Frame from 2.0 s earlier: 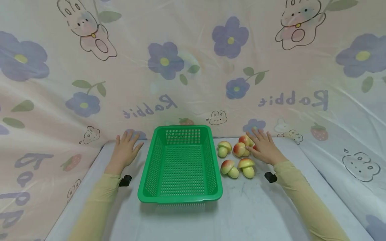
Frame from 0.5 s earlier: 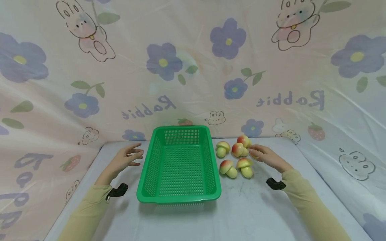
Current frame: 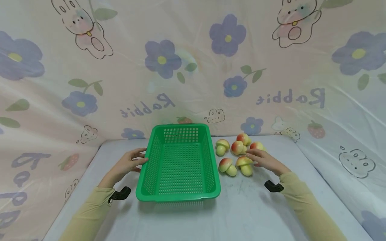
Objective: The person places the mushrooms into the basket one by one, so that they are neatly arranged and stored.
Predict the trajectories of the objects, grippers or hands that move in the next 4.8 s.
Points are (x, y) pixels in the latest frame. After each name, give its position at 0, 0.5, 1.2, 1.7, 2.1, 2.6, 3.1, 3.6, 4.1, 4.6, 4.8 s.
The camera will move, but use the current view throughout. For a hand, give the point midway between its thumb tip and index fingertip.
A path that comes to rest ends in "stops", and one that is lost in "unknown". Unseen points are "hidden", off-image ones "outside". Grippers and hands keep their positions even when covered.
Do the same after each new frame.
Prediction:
yellow toy mushroom with reddish cap: (245, 165) (245, 165) (245, 166) (244, 155) (231, 143) (205, 139) (184, 137) (174, 145) (170, 151) (167, 157) (167, 158)
right hand: (249, 154) (246, 160) (246, 161) (245, 150) (231, 139) (203, 135) (184, 132) (174, 140) (169, 146) (167, 152) (167, 152)

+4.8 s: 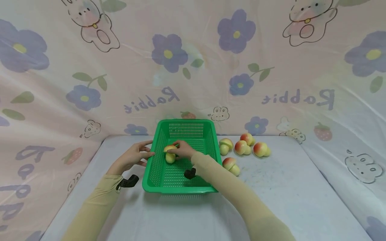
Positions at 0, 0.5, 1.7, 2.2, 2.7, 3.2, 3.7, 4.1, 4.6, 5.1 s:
right hand: (170, 149) (171, 148) (176, 138) (188, 128) (210, 122) (228, 131) (237, 144) (237, 149) (235, 154) (232, 158)

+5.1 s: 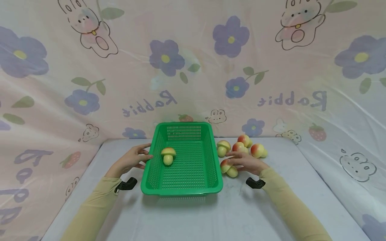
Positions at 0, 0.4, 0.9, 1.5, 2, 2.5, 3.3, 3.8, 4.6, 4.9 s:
yellow toy mushroom with reddish cap: (229, 168) (228, 168) (229, 167) (230, 167) (235, 169) (239, 167) (236, 152) (225, 146) (199, 146) (192, 147)
right hand: (229, 160) (228, 162) (227, 164) (229, 165) (235, 166) (239, 164) (237, 148) (225, 143) (199, 143) (192, 143)

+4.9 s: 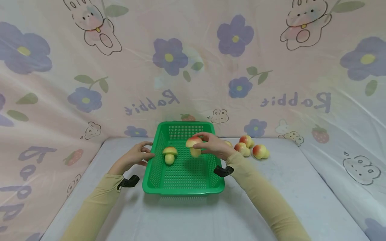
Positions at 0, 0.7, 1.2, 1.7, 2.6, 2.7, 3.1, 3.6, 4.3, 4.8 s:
yellow toy mushroom with reddish cap: (195, 146) (187, 146) (187, 150) (186, 152) (185, 156) stops
right hand: (194, 142) (187, 142) (186, 145) (184, 148) stops

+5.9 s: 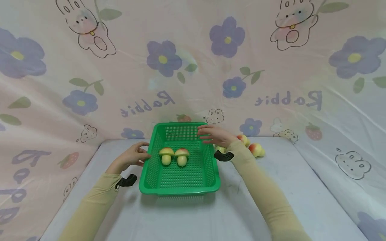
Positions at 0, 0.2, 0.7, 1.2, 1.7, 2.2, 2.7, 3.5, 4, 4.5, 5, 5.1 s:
right hand: (200, 130) (211, 126) (234, 129) (254, 133) (264, 138) (262, 143) (259, 147) (258, 150) (258, 152) (257, 153) (258, 149) (258, 149)

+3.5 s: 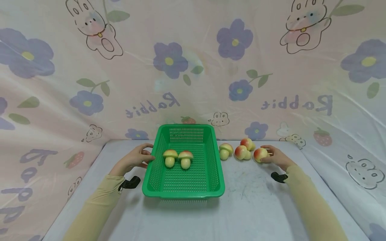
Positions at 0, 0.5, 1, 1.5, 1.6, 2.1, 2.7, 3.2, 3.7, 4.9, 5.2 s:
yellow toy mushroom with reddish cap: (262, 155) (263, 159) (262, 160) (261, 157) (260, 157) (253, 155) (238, 148) (221, 146) (206, 148) (197, 153) (199, 155)
right hand: (263, 154) (264, 156) (263, 158) (264, 153) (263, 153) (255, 150) (239, 143) (221, 142) (206, 145) (196, 149) (197, 151)

